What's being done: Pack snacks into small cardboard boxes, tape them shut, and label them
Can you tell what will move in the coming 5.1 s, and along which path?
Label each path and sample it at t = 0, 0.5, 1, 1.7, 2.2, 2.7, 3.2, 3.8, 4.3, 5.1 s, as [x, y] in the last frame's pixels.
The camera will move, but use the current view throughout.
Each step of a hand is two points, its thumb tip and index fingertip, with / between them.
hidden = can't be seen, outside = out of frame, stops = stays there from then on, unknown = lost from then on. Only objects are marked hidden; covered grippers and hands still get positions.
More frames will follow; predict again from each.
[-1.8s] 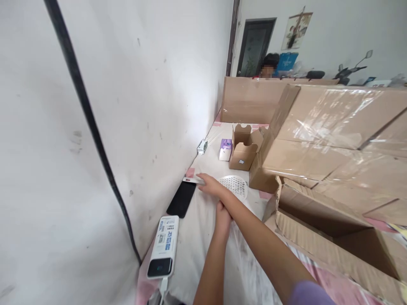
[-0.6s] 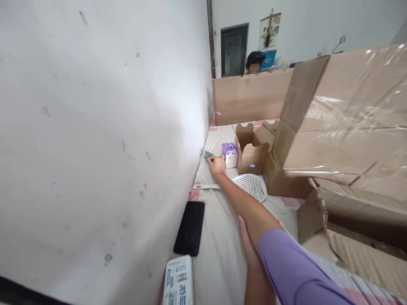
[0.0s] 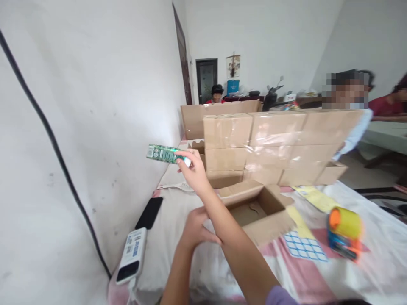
small brown cardboard box: [253, 215] [243, 210] [257, 237] [276, 266] [271, 263] [270, 259] [271, 248] [262, 245] [264, 248] [277, 263]
green and white snack pack: [168, 155] outside [293, 194] [270, 253] [264, 256] [266, 258] [279, 260] [279, 260] [279, 260] hidden
left hand: [222, 236]/[215, 218] [240, 209]/[228, 202] [232, 224]/[227, 206] [242, 251]/[238, 242] [240, 259]/[235, 247] [245, 251]/[246, 260] [266, 258]/[249, 234] [244, 240]/[229, 209] [245, 239]/[242, 221] [245, 232]/[241, 221]
right hand: [178, 161]/[175, 153] outside [284, 212]/[280, 192] [291, 255]/[277, 254] [282, 258]/[264, 248] [279, 264]/[261, 249] [362, 248]/[343, 232] [325, 256]/[316, 227] [315, 246]/[302, 216] [347, 303]/[332, 269]

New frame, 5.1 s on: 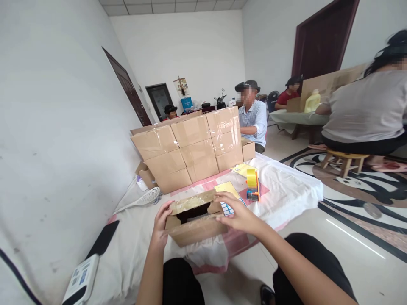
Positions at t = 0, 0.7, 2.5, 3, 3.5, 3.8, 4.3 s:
tape dispenser with yellow tape roll: [253, 185] [253, 185] [244, 184] [243, 193] [236, 201] [231, 206] [232, 208]
left hand: [172, 208]/[173, 203] [175, 212]/[174, 200] [208, 218]/[208, 209] [223, 221]/[223, 209] [230, 224]/[231, 207] [229, 221]/[228, 204] [226, 229]/[230, 227]
right hand: [220, 218]/[213, 203] [218, 207]/[213, 191] [242, 175]/[241, 175] [248, 178]/[242, 182] unknown

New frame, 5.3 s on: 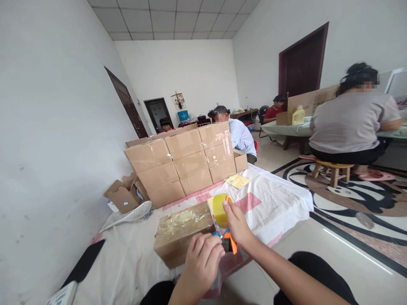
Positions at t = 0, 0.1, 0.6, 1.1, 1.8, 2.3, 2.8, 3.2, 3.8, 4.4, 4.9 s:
tape dispenser with yellow tape roll: [223, 221] [223, 222] [226, 218] [229, 212] [230, 214] [234, 206] [235, 206] [234, 206] [234, 208] [227, 214] [227, 214]
left hand: [218, 247]/[223, 249] [217, 248]/[222, 249] [219, 244]/[225, 240] [223, 233]/[216, 240] [226, 235]/[217, 243] [230, 238]/[223, 246] [232, 241]/[233, 248] [231, 239]/[232, 250] [231, 241]/[234, 253] stops
right hand: [223, 201]/[224, 213] [223, 201]/[226, 214] [227, 198]/[229, 211] [231, 198]/[231, 209] [237, 196]/[236, 211] unknown

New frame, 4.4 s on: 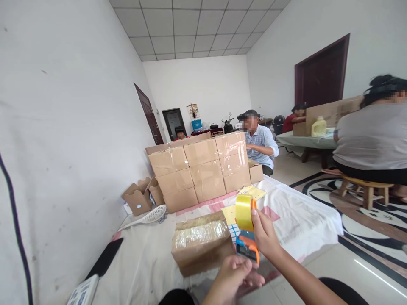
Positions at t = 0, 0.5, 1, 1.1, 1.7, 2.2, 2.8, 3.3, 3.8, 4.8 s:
right hand: [253, 209]/[255, 225] [252, 210]/[255, 226] [254, 207]/[256, 224] [255, 207]/[256, 223] [255, 204]/[254, 220] [256, 205]/[249, 217] [255, 205]/[251, 219] [256, 208]/[253, 223] [258, 207]/[249, 219] [256, 206]/[248, 217]

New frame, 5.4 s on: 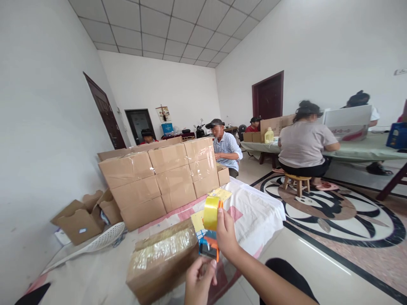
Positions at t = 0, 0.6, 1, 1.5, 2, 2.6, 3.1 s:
left hand: [216, 257]/[216, 269] [215, 257]/[215, 268] [214, 258]/[215, 267] [214, 258]/[215, 268] [206, 254]/[211, 268] [204, 249]/[212, 276] [204, 247]/[212, 275]

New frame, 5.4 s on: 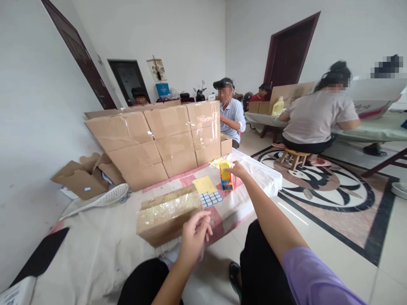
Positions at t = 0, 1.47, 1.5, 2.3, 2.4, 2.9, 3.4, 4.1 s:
small brown cardboard box: [169, 215] [170, 215] [171, 215] [163, 218] [162, 219] [169, 204] [159, 208] [159, 208]
left hand: [209, 217]/[211, 217] [197, 222]/[191, 203] [197, 222]/[191, 203] [224, 256]/[228, 248] [233, 268]/[234, 265] [235, 273]/[234, 268] [230, 266]/[231, 260] [225, 257]/[227, 249]
right hand: [226, 165]/[230, 163] [188, 193]/[192, 194] [188, 194]/[192, 195] [195, 229]/[187, 193] [189, 231]/[187, 188] [189, 221]/[196, 182] [207, 198]/[209, 188] [207, 199]/[209, 189]

